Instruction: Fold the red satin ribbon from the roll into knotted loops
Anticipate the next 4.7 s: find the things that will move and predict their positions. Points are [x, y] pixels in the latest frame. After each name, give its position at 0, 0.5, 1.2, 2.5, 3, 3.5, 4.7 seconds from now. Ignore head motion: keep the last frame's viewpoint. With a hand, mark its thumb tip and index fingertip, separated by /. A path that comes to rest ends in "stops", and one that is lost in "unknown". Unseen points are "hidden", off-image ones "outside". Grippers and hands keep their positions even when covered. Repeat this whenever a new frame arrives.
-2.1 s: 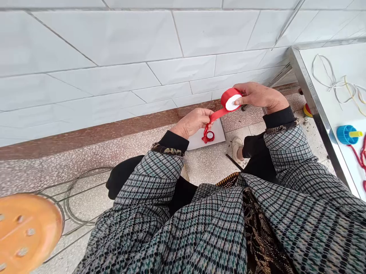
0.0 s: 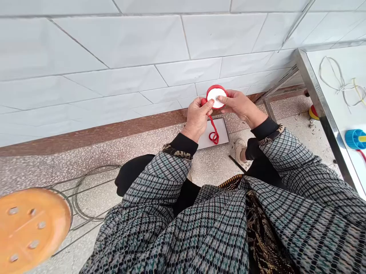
wide red satin ribbon roll: [217, 97] [229, 91] [236, 98] [232, 120] [221, 101] [215, 95] [222, 96]
left hand: [216, 100]/[204, 106] [215, 103]/[210, 109] [218, 112]/[216, 113] [229, 123]/[230, 120] [218, 103]/[216, 104] [214, 95]/[211, 105] [221, 124]/[222, 122]
right hand: [211, 96]/[212, 98] [227, 92]/[225, 92] [231, 103]/[234, 100] [233, 121]/[233, 120] [218, 104]/[218, 101] [211, 96]/[216, 99] [224, 98]/[218, 98]

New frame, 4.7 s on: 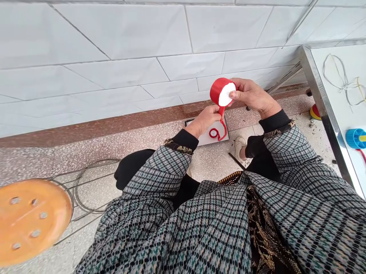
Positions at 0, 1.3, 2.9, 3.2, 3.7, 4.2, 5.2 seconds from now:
wide red satin ribbon roll: [223, 92] [247, 58] [227, 70] [225, 76] [224, 81] [222, 92] [224, 108]
left hand: [221, 120]/[223, 118] [190, 109]/[188, 98] unknown
right hand: [225, 93]/[219, 94] [249, 62]/[239, 61] [237, 76]/[212, 69] [232, 78]/[214, 74] [227, 81]/[221, 81] [223, 94]/[223, 94] [229, 108]/[227, 108]

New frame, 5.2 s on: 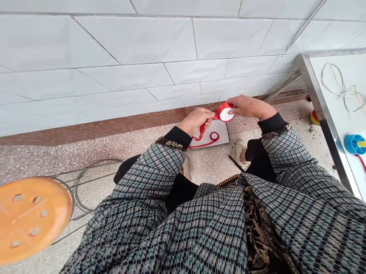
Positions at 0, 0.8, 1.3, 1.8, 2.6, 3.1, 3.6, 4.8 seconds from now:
wide red satin ribbon roll: [225, 112] [229, 120] [227, 119] [217, 89] [233, 88] [230, 94] [228, 106] [225, 110]
left hand: [219, 115]/[210, 118] [227, 123]/[219, 126] [226, 123]/[220, 128] [217, 97]/[211, 107] [222, 105]/[217, 109] [220, 107]/[218, 112] [219, 114]/[218, 115] [225, 102]/[221, 114]
right hand: [230, 112]/[228, 111] [230, 119]/[229, 118] [229, 117]/[227, 116] [214, 88]/[214, 93] [229, 89]/[227, 86] [231, 95]/[228, 92] [234, 105]/[230, 100] [230, 105]/[226, 104]

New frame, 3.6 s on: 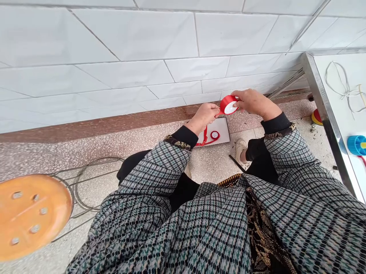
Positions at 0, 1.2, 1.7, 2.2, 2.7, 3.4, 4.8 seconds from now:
wide red satin ribbon roll: [229, 105] [227, 110] [221, 96] [222, 95] [220, 93] [228, 87] [224, 92]
left hand: [220, 113]/[220, 114] [227, 101]/[222, 113] [212, 87]/[222, 101] [225, 93]/[222, 97] [219, 88]/[222, 102] [226, 104]/[223, 104] [220, 102]/[217, 104]
right hand: [236, 104]/[231, 99] [231, 104]/[227, 103] [219, 103]/[220, 97] [220, 100]/[222, 98] [220, 99]/[215, 85] [219, 83]/[223, 83] [223, 73]/[222, 92]

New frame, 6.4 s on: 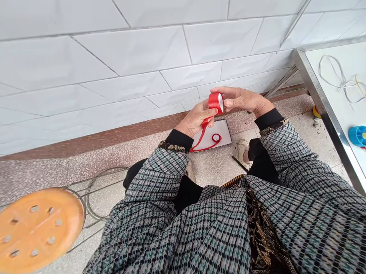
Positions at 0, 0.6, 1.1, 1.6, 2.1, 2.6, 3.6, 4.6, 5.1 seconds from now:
wide red satin ribbon roll: [216, 104] [213, 101] [215, 97] [218, 95] [215, 91] [213, 90] [202, 91] [212, 96] [213, 95]
left hand: [223, 109]/[218, 107] [220, 102]/[212, 108] [214, 94]/[208, 94] [217, 99]/[213, 107] [219, 99]/[214, 110] [219, 99]/[213, 108] [211, 105]/[198, 80] [218, 111]/[213, 97] [215, 108]/[207, 90]

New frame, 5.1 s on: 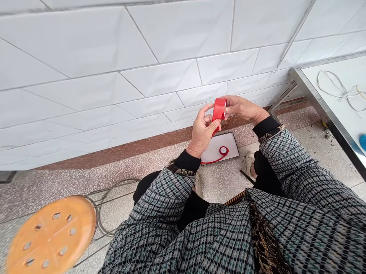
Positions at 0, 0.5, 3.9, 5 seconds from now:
wide red satin ribbon roll: [220, 109] [220, 110] [221, 141] [215, 117]
left hand: [222, 119]/[214, 105] [223, 121]/[216, 104] [220, 151]/[224, 131] [223, 130]/[209, 97]
right hand: [221, 112]/[215, 105] [222, 109]/[217, 109] [218, 141]/[222, 144] [222, 109]/[221, 112]

